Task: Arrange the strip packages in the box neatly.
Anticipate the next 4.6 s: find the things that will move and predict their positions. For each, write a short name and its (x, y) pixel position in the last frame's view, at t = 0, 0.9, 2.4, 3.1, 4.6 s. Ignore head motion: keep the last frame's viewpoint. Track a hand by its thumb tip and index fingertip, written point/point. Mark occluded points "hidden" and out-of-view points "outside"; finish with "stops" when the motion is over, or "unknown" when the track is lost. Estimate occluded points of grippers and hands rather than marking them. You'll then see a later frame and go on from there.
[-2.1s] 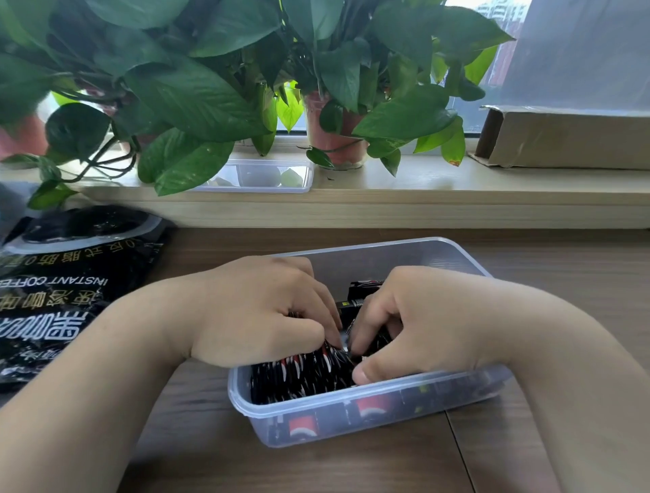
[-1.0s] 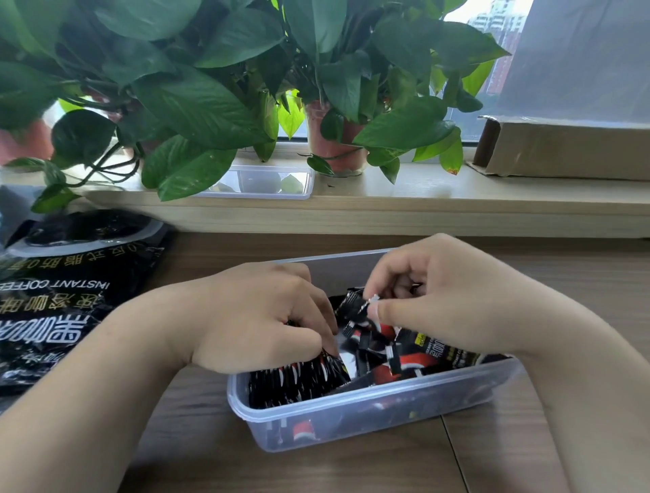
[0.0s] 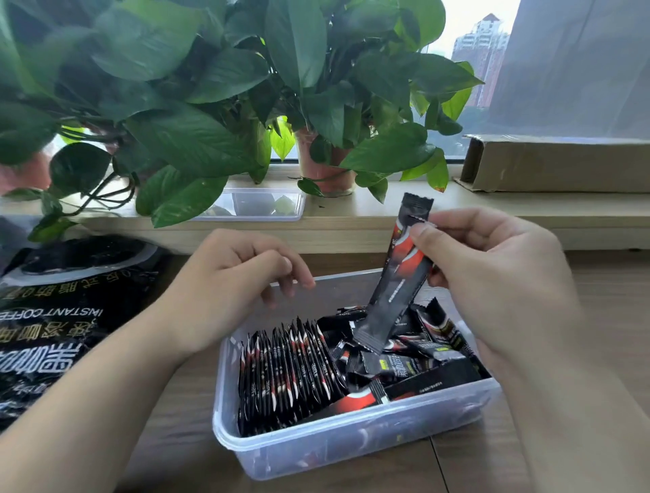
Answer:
bunch of black and red coffee sachets: (396, 276) (344, 261) (323, 256) (323, 261) (373, 270)
left hand: (288, 265)/(313, 283) (323, 284)/(329, 246) (325, 272)/(328, 237) (316, 266)/(321, 245) (308, 354)/(368, 346)
right hand: (411, 220)/(413, 220) (383, 236)/(392, 226) (342, 270)/(321, 243) (340, 274)/(333, 240) (376, 270)/(378, 282)

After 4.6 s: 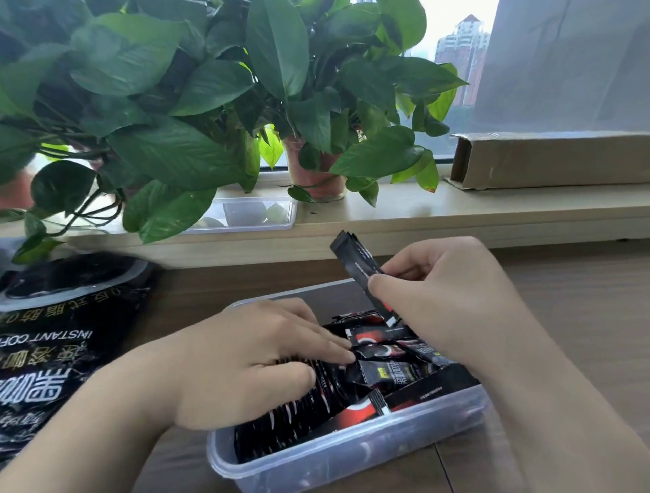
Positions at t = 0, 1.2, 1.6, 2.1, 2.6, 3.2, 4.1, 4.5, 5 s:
bunch of black and red coffee sachets: (368, 276) (326, 354) (323, 357) hidden hidden hidden hidden hidden hidden
bunch of black and red coffee sachets: hidden hidden hidden hidden (344, 339) (350, 329) (358, 283) (372, 282) (356, 354)
left hand: (306, 368)/(367, 355) (305, 363)/(350, 361) (298, 357)/(318, 368) (296, 378)/(350, 352) (300, 388)/(344, 378) (297, 376)/(347, 369) (299, 386)/(341, 377) (292, 395)/(337, 382) (284, 399)/(338, 396)
right hand: (371, 277)/(374, 289) (315, 371)/(346, 372) (316, 371)/(330, 362) (318, 355)/(328, 364) (335, 359)/(302, 329) (358, 335)/(355, 334) (353, 280)/(382, 295) (356, 266)/(369, 268) (343, 360)/(379, 351)

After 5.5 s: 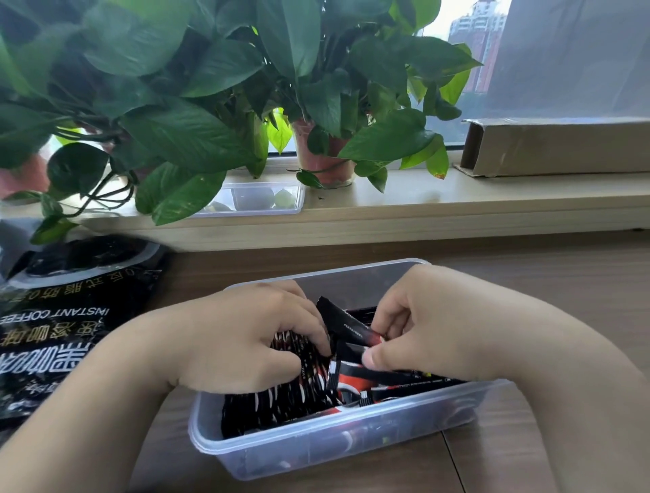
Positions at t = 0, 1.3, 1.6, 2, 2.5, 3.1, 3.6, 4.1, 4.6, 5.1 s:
bunch of black and red coffee sachets: (364, 344) (339, 277) (339, 266) (317, 244) (323, 253) (326, 249) (320, 250) (308, 232) (294, 239) (300, 247)
left hand: (288, 358)/(336, 356) (322, 265)/(323, 185) (312, 250)/(319, 197) (289, 222)/(303, 194) (282, 207)/(302, 204) (289, 206)/(314, 204) (285, 217)/(301, 214) (298, 215)/(327, 228) (292, 219)/(306, 227) (300, 227)/(311, 236)
right hand: (355, 356)/(372, 350) (339, 263)/(313, 271) (338, 245)/(349, 247) (317, 253)/(299, 233) (317, 271)/(306, 222) (327, 263)/(319, 239) (324, 273)/(319, 245) (333, 253)/(337, 247) (362, 315)/(366, 305) (363, 313)/(380, 314)

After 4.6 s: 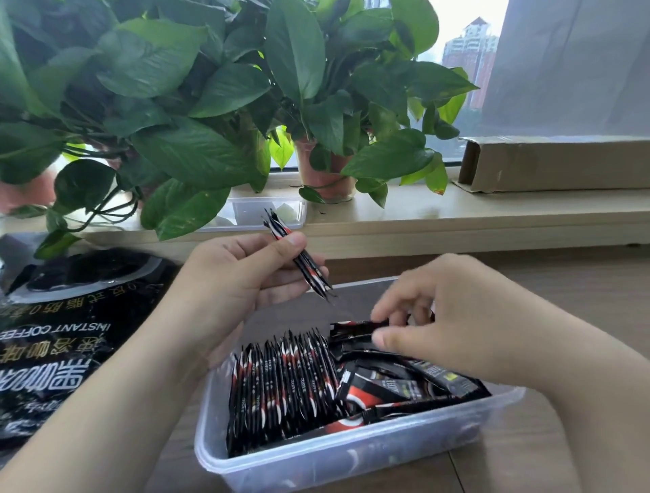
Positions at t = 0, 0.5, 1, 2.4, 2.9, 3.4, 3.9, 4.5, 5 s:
bunch of black and red coffee sachets: (300, 256) (306, 264) (323, 282) (316, 273) (318, 273) (352, 252) (372, 258) (351, 329) (353, 346)
pair of black and red coffee sachets: hidden (389, 354) (381, 283) hidden hidden hidden hidden hidden hidden
left hand: (298, 237)/(311, 244) (307, 246)/(316, 254) (336, 280)/(341, 274) (315, 253)/(301, 209) (309, 250)/(316, 234) (302, 232)/(301, 219) (327, 375)/(364, 357) (319, 377)/(360, 376) (316, 372)/(359, 385)
right hand: (368, 333)/(371, 323) (369, 331)/(386, 333) (385, 244)/(399, 267) (320, 316)/(300, 254) (323, 294)/(322, 282) (353, 271)/(356, 275) (374, 267)/(381, 281) (349, 333)/(365, 346) (349, 349)/(379, 360)

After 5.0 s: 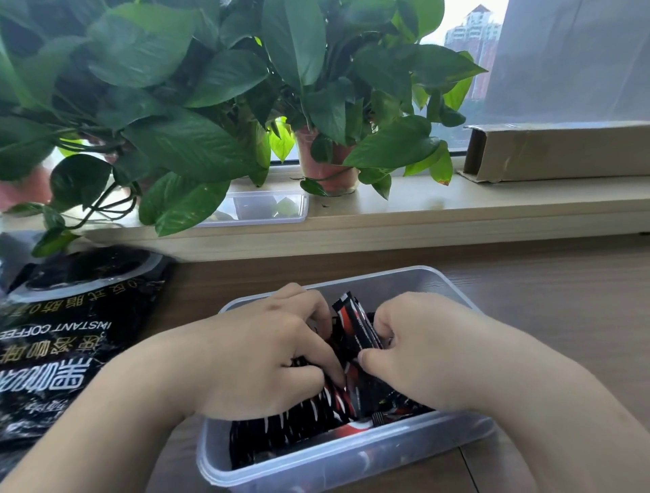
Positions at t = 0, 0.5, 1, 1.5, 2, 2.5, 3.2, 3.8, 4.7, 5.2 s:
bunch of black and red coffee sachets: (360, 341) (357, 350) (354, 350) (357, 353) (345, 353) (348, 358) hidden hidden hidden hidden
bunch of black coffee sachets with yellow labels: hidden hidden hidden hidden hidden hidden hidden hidden (375, 327) (367, 353)
left hand: (322, 369)/(367, 381) (325, 367)/(369, 380) (321, 367)/(373, 365) (316, 346)/(354, 342) (302, 343)/(330, 366) (303, 349)/(353, 362) (308, 348)/(362, 347) (302, 374)/(366, 354) (308, 377)/(362, 370) (309, 379)/(362, 374)
right hand: (355, 344)/(387, 355) (364, 353)/(397, 354) (348, 363)/(386, 369) (340, 356)/(363, 347) (330, 346)/(358, 347) (326, 352)/(366, 355) (336, 360)/(364, 366) (362, 330)/(367, 344) (373, 334)/(391, 333) (349, 383)/(369, 337)

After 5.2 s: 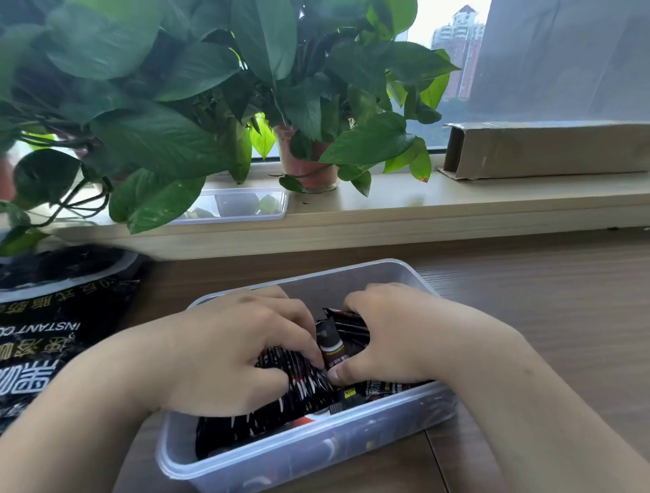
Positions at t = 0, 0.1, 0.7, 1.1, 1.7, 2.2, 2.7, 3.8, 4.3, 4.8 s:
bunch of black coffee sachets with yellow labels: (340, 348) (339, 347) (332, 336) (352, 338) (359, 278) (390, 235) (354, 249) (308, 273) (291, 255) (314, 238)
left hand: (278, 375)/(333, 369) (276, 378)/(334, 371) (277, 374)/(337, 363) (280, 375)/(338, 368) (279, 376)/(336, 365) (282, 363)/(342, 354) (313, 264)/(320, 253) (307, 267)/(294, 244) (274, 240)/(270, 202) (292, 227)/(288, 206)
right hand: (321, 378)/(344, 332) (323, 378)/(346, 333) (316, 366)/(351, 341) (342, 359)/(358, 331) (335, 287)/(337, 272) (368, 233)/(363, 232) (334, 259)/(324, 253) (274, 298)/(298, 249) (293, 280)/(282, 227) (306, 264)/(323, 279)

